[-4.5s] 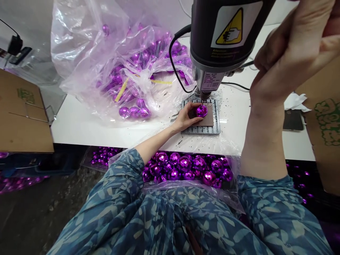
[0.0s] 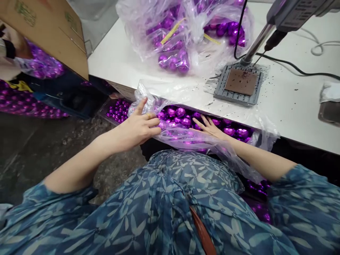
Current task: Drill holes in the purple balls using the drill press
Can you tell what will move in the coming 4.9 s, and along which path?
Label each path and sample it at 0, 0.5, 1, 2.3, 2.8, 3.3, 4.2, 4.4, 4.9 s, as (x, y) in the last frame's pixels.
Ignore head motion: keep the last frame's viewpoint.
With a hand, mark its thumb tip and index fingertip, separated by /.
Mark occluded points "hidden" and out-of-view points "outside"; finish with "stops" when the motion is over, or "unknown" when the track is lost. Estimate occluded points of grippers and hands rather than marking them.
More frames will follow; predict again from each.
clear plastic bag of purple balls with wide mouth: (197, 133) (195, 131) (206, 129) (193, 121) (191, 126) (194, 131) (203, 137) (204, 141) (213, 140)
left hand: (151, 128)/(155, 134) (154, 128)/(157, 135) (159, 118)/(158, 125) unknown
right hand: (197, 138)/(196, 126) (187, 120)/(188, 110) (188, 125)/(188, 118) (212, 139)/(206, 146) (218, 152)/(210, 157) unknown

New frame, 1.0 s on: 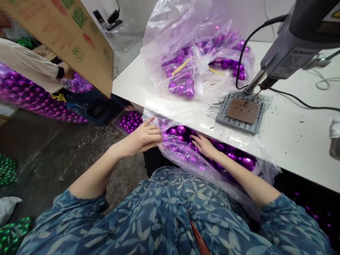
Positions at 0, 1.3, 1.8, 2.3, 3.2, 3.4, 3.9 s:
clear plastic bag of purple balls with wide mouth: (205, 152) (193, 143) (190, 148) (191, 155) (202, 160) (202, 165) (211, 165)
right hand: (189, 145)/(191, 138) (208, 165)/(204, 170) (211, 182)/(205, 184) unknown

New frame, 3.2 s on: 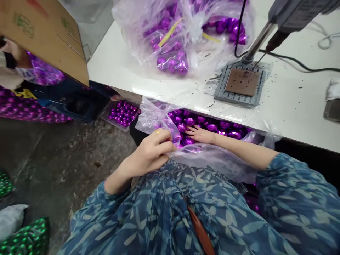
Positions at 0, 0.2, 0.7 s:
clear plastic bag of purple balls with wide mouth: (205, 140) (206, 144) (215, 143)
left hand: (170, 150)/(170, 156) (182, 175)/(174, 173) (195, 183)/(190, 173)
right hand: (190, 146)/(187, 137) (207, 151)/(204, 143) (234, 161)/(235, 158)

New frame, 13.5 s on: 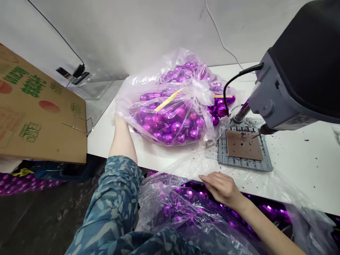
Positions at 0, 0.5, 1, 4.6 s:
plastic bag of purple balls with yellow tie: hidden (169, 107) (168, 106) (180, 117)
right hand: (201, 195)/(202, 176) (199, 153)/(207, 137) (172, 148)/(179, 137) unknown

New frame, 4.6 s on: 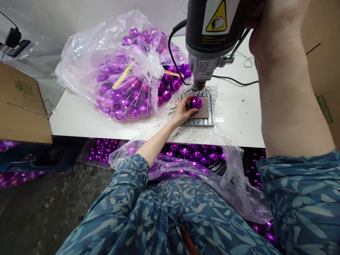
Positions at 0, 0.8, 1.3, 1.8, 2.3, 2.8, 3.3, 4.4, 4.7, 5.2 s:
drill press feed lever: hidden hidden (237, 61) (236, 64) (233, 68) hidden hidden (238, 49) (238, 50) hidden
shiny purple ball: (197, 103) (198, 103) (198, 103) (198, 103) (198, 103) (191, 131) hidden hidden hidden hidden
shiny purple ball: hidden hidden hidden hidden hidden hidden hidden (181, 103) (184, 103) (194, 102)
left hand: (199, 110)/(195, 98) (202, 107)/(195, 100) (201, 108)/(195, 100) (201, 107)/(195, 100) (201, 107)/(195, 100) (197, 136)/(193, 130) (176, 91)/(175, 91) (177, 93)/(184, 100) (186, 100)/(184, 99) (198, 105)/(194, 96)

